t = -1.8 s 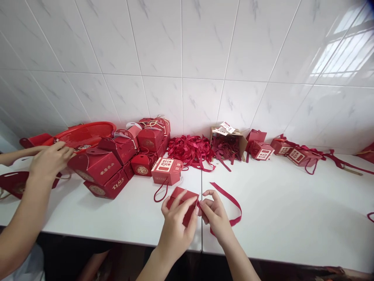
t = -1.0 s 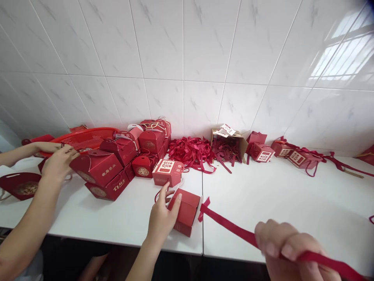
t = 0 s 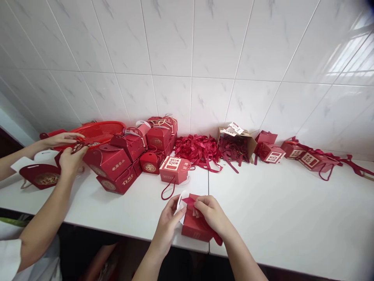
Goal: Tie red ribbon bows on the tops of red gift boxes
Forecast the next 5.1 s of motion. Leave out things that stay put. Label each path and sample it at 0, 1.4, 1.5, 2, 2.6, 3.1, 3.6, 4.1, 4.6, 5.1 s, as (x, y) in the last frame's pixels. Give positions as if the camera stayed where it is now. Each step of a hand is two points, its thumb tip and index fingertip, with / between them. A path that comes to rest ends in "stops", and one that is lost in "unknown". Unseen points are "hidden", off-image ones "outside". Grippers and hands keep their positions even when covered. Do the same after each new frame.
red gift box with gold lettering: (198, 222) (200, 213) (200, 212) (200, 214) (200, 214) (199, 220) (201, 219) (207, 217) (206, 217) (202, 216)
red satin ribbon: (198, 209) (209, 205) (209, 205) (205, 202) (205, 202) (222, 201) (223, 188) (234, 181) (224, 188) (209, 186)
left hand: (186, 205)/(186, 195) (192, 202)/(182, 212) (191, 202)/(180, 212) (179, 216)/(183, 215) (174, 201)/(177, 196) (191, 179)/(195, 182) (195, 173)/(196, 176) (196, 169)/(195, 166) (197, 161)/(200, 157) (207, 185)/(205, 162)
right hand: (195, 205)/(197, 216) (220, 204)/(222, 212) (220, 205)/(221, 215) (220, 217)/(216, 226) (230, 206)/(227, 205) (234, 180)/(229, 182) (237, 159)/(237, 156) (255, 151)/(250, 151) (226, 161)/(225, 160) (214, 180)/(206, 179)

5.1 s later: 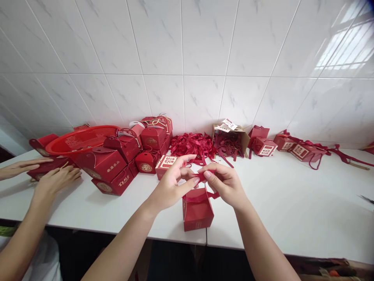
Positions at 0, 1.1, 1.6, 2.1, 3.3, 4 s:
red gift box with gold lettering: (197, 210) (197, 210) (199, 210) (200, 207) (203, 216) (204, 218)
red satin ribbon: (200, 180) (195, 198) (197, 198) (197, 201) (201, 205) (202, 207)
left hand: (199, 179)/(197, 157) (164, 200)/(163, 197) (191, 201)/(186, 190) (192, 203)/(184, 204) (195, 213)/(205, 207) (195, 206)/(201, 213)
right hand: (205, 174)/(197, 173) (232, 193)/(229, 183) (198, 212)/(194, 189) (215, 200)/(217, 199) (203, 209)/(207, 214) (208, 215)/(210, 215)

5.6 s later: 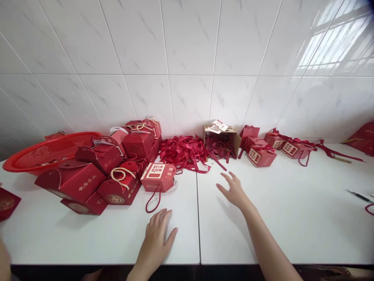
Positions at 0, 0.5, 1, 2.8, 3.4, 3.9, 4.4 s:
red gift box with gold lettering: (261, 156) (267, 162) stops
red gift box with cord handle: (158, 177) (158, 177) (158, 177) (181, 219) stops
red satin ribbon: hidden (199, 172) (206, 226) hidden (205, 245) (205, 248) (205, 249)
left hand: (172, 229)/(172, 213) (172, 227)/(172, 206) (184, 238)/(188, 244) (167, 202)/(167, 196) (179, 199)/(171, 194) (178, 200)/(173, 198) (176, 200)/(174, 198)
right hand: (218, 185)/(221, 175) (208, 184)/(205, 175) (226, 214)/(228, 204) unknown

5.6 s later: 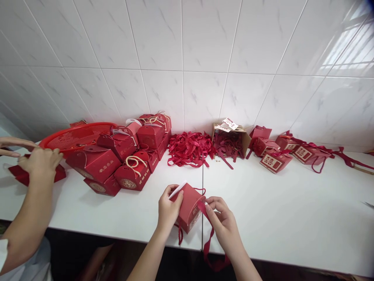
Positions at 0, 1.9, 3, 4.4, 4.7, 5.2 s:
red gift box with cord handle: (189, 207) (192, 213) (197, 228) (197, 227) (197, 228) (199, 223)
red satin ribbon: (208, 242) hidden (195, 206) (192, 205) (191, 203) (181, 207)
left hand: (183, 190)/(181, 189) (187, 194)/(185, 194) (181, 200)/(186, 209) (185, 199)/(186, 209) (189, 199)/(187, 211) (149, 198)/(147, 201)

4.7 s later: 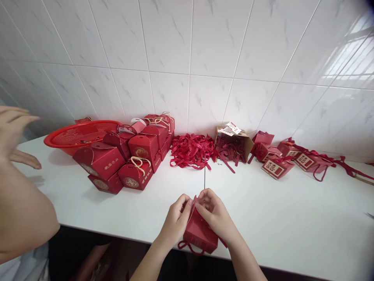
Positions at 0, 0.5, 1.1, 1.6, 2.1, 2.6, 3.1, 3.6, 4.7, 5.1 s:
red gift box with cord handle: (200, 229) (203, 225) (205, 224) (204, 221) (205, 221) (206, 222) (206, 222) (204, 222) (204, 222) (211, 228)
red satin ribbon: (196, 205) (184, 208) (207, 209) (209, 212) (210, 209) (208, 213) (206, 210) (205, 213) (208, 209) (215, 214)
left hand: (193, 200)/(191, 212) (152, 197)/(150, 201) (193, 204)/(183, 215) (190, 208)/(184, 216) (195, 210)/(194, 213) (183, 210)/(188, 215) (178, 207)/(182, 217) (180, 217)/(184, 224) (158, 195)/(163, 189) (187, 176)/(187, 166)
right hand: (195, 202)/(200, 202) (237, 209)/(236, 209) (224, 210)/(234, 220) (232, 209)/(238, 216) (235, 208)/(243, 223) (235, 208)/(242, 226) (230, 211)/(242, 222) (227, 214)/(234, 222) (253, 210)/(249, 206) (241, 185)/(238, 180)

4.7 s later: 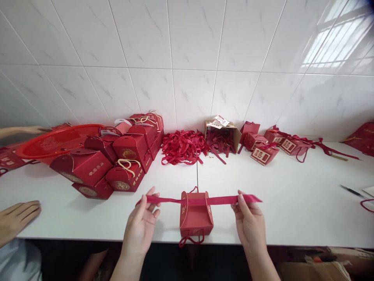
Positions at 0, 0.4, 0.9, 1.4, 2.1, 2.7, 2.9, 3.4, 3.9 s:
red gift box with cord handle: (196, 215) (199, 219) (200, 221) (200, 225) (200, 225) (198, 217) stops
red satin ribbon: (199, 201) (201, 205) (203, 206) (204, 206) (199, 186) (200, 201) (199, 204) stops
left hand: (148, 195)/(153, 188) (171, 172)/(172, 162) (176, 168)/(179, 159) (197, 169)/(200, 171) (192, 172)/(194, 165) (148, 198)/(148, 192) (153, 210)/(153, 207) (190, 204)/(189, 196) (190, 203)/(183, 204)
right hand: (240, 197)/(238, 193) (225, 175)/(222, 170) (235, 167)/(231, 163) (217, 164)/(215, 163) (213, 183)/(196, 182) (256, 201)/(254, 207) (253, 207)/(251, 206) (202, 225)/(197, 194) (209, 207)/(213, 187)

